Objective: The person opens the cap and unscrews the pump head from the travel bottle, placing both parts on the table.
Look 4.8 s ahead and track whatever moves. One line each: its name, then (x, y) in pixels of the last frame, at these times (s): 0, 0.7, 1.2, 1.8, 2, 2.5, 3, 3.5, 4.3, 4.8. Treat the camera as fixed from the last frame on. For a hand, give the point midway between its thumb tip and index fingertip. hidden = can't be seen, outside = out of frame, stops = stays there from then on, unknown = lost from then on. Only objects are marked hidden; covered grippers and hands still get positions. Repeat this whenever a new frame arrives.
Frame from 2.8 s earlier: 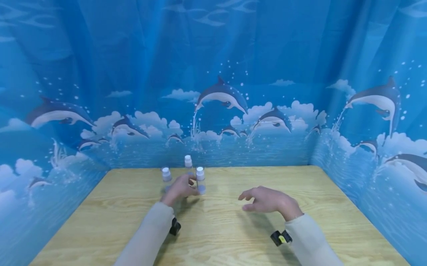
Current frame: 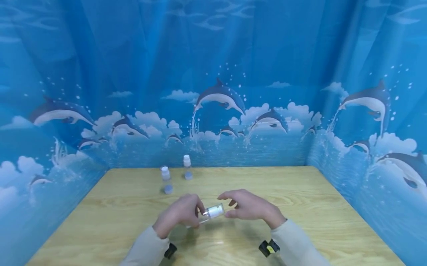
clear plastic cap: (218, 211) (219, 213) (221, 212) (221, 212) (221, 212) (221, 212) (222, 213) (222, 213) (222, 214) (229, 212)
left hand: (201, 223) (202, 223) (205, 221) (205, 222) (205, 223) (206, 223) (205, 224) (207, 224) (209, 226) (201, 224)
right hand: (221, 208) (216, 213) (216, 213) (213, 214) (213, 215) (213, 215) (214, 217) (215, 216) (218, 216) (224, 210)

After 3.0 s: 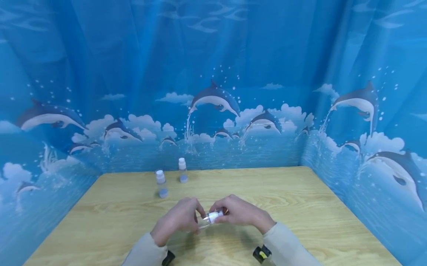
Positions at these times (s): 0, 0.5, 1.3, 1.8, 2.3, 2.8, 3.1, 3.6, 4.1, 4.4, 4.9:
clear travel bottle: (202, 222) (203, 223) (204, 225) (196, 219) (193, 218) stops
clear plastic cap: (218, 216) (219, 216) (219, 217) (226, 214) (228, 210) (230, 214) (230, 213) (232, 213) (235, 209) (239, 204) (248, 193)
white pump head: (215, 216) (215, 216) (216, 217) (210, 215) (207, 211) stops
left hand: (202, 227) (204, 227) (206, 229) (197, 227) (192, 222) stops
right hand: (211, 219) (212, 219) (214, 219) (221, 212) (225, 207) (227, 216) (228, 217) (232, 217) (234, 213) (239, 207) (247, 196)

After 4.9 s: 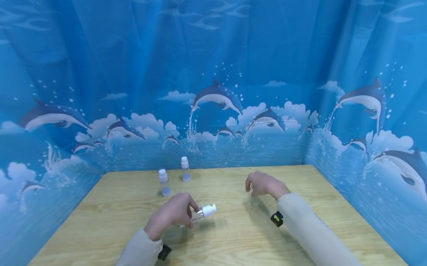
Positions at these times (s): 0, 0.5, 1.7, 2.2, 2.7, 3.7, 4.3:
clear plastic cap: (251, 192) (257, 187) (267, 187) (269, 188) (269, 188) hidden (272, 187)
right hand: (250, 195) (256, 188) (265, 186) (268, 187) (269, 187) (243, 184) (233, 198)

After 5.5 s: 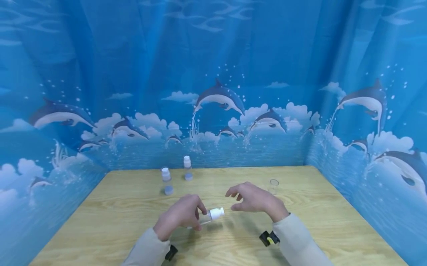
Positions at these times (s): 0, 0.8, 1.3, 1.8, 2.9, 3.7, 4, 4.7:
right hand: (228, 204) (216, 216) (214, 218) (211, 215) (209, 209) (212, 212) (213, 212) (210, 209)

